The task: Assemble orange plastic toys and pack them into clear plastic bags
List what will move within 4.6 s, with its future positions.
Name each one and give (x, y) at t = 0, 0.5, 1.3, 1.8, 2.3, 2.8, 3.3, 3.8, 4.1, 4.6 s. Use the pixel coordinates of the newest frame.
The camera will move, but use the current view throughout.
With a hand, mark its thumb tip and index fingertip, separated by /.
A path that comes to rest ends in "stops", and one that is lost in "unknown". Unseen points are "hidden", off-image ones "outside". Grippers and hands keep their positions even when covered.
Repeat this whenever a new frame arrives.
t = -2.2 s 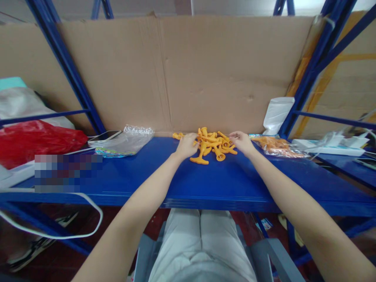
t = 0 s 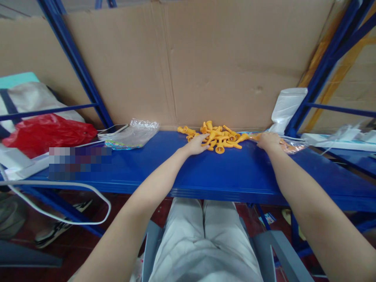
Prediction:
clear plastic bag with colorful header: (277, 143) (260, 118) (212, 136) (214, 135) (213, 131) (215, 134) (215, 134) (218, 133) (216, 134) (198, 128)
left hand: (209, 146)/(211, 135) (212, 137)/(212, 130) (207, 132)/(208, 131) (202, 131)/(201, 130) (196, 128)/(196, 126) (199, 131)/(201, 127) (199, 129)/(200, 126) (201, 130)/(202, 127) (198, 130)/(200, 125) (192, 124)/(197, 121)
right hand: (259, 141)/(262, 138) (257, 125)/(259, 116) (219, 145)/(214, 130) (227, 144)/(230, 142) (236, 134)/(239, 133) (229, 137)/(231, 138) (233, 133)/(234, 133) (239, 132)/(241, 132) (238, 128)/(237, 131) (217, 138)/(221, 121)

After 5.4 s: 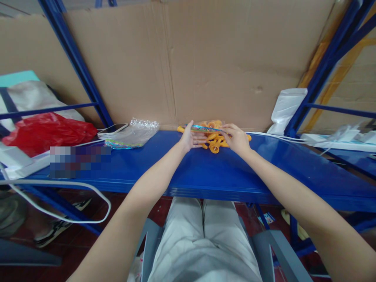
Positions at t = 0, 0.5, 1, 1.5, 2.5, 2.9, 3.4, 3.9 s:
clear plastic bag with colorful header: (207, 129) (210, 128) (214, 128) (212, 128) (209, 109) (209, 104) (208, 98) (217, 96)
left hand: (194, 121)/(206, 131) (196, 126)/(201, 130) (203, 126)/(205, 132) (203, 126)/(205, 130) (201, 90)/(203, 93) (199, 86)/(200, 86) (195, 81)/(197, 83) (193, 81)/(198, 85)
right hand: (221, 132)/(215, 131) (225, 128)/(222, 129) (230, 126)/(229, 128) (226, 125)/(229, 126) (220, 87)/(220, 89) (215, 95)/(216, 97) (215, 106)/(215, 107) (236, 87)/(232, 88)

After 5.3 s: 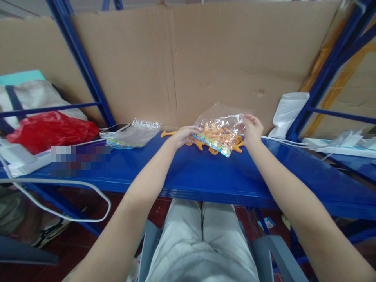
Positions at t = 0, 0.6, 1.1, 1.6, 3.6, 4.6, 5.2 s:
clear plastic bag with colorful header: (220, 129) (216, 138) (205, 143) (224, 118) (135, 133) hidden (135, 134)
left hand: (200, 134)/(203, 129) (199, 123)/(202, 126) (189, 117)/(195, 122) (198, 119)/(201, 125) (125, 130)/(109, 123) unknown
right hand: (241, 119)/(243, 115) (231, 125)/(230, 121) (218, 134)/(216, 129) (237, 124)/(240, 113) (225, 129)/(229, 118) (210, 144)/(207, 143) (210, 144)/(208, 144)

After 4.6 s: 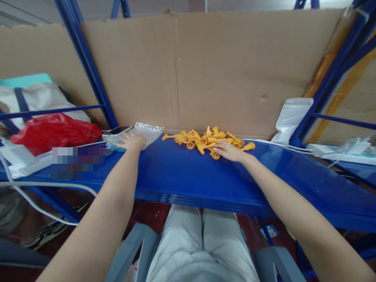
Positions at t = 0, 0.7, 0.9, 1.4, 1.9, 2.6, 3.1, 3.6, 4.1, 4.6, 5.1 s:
orange plastic sleeve piece: hidden hidden hidden hidden hidden hidden hidden hidden (216, 136) (222, 129) (223, 131)
right hand: (212, 148)/(209, 147) (212, 148)/(209, 147) (212, 149)/(209, 148) (212, 148)/(208, 147) (212, 149)/(209, 148) (233, 147)/(231, 144) (217, 130)/(211, 133) (220, 134)/(216, 131) (217, 136)/(213, 133) (227, 126)/(225, 133) (225, 133)/(227, 131)

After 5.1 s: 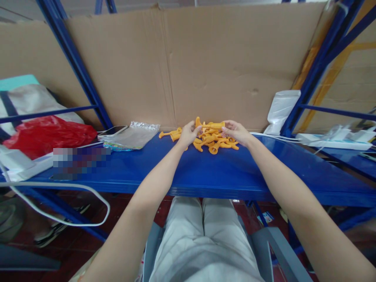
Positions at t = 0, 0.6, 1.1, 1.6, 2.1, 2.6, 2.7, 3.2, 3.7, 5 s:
orange T-handle corkscrew piece: (199, 124) (198, 124) (199, 124) (200, 124) (198, 125) (197, 126) (197, 126) (199, 126) (190, 125) (192, 126)
orange plastic sleeve piece: (217, 125) (217, 125) (216, 126) (217, 126) (216, 128) (215, 129) (216, 129) (218, 125) (233, 120) (252, 136)
left hand: (203, 125)/(201, 125) (201, 126)/(200, 127) (201, 125)/(200, 128) (202, 125)/(200, 127) (199, 123)/(198, 127) (197, 122)/(197, 127) (198, 121)/(198, 127) (199, 120)/(199, 126) (187, 122)/(191, 124) (189, 123)/(192, 125)
right hand: (219, 128)/(221, 125) (219, 128)/(220, 124) (218, 128)/(221, 126) (219, 123)/(220, 126) (215, 130)/(218, 127) (218, 134)/(215, 127) (218, 134)/(215, 127) (223, 130)/(218, 123) (234, 125)/(232, 117) (248, 140)/(252, 140)

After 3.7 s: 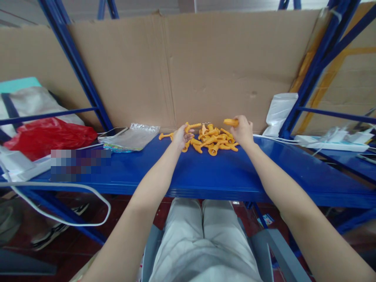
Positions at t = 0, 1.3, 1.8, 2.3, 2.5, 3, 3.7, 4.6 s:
orange T-handle corkscrew piece: (190, 127) (191, 128) (193, 127) (191, 135) (192, 135) (199, 139) (201, 138) (161, 132)
orange plastic sleeve piece: (231, 122) (250, 138) (248, 136) stops
left hand: (187, 124)/(190, 125) (188, 125)/(192, 127) (191, 127)/(192, 128) (190, 125)/(193, 128) (194, 130)/(197, 130) (205, 138)/(209, 132) (206, 139)/(209, 138) (162, 136)/(161, 135)
right hand: (233, 126)/(231, 119) (247, 142)/(251, 142) (245, 142)/(245, 140) (245, 142)/(244, 139) (245, 135)/(246, 131) (210, 142)/(200, 131) (222, 132)/(217, 124) (220, 135)/(216, 129)

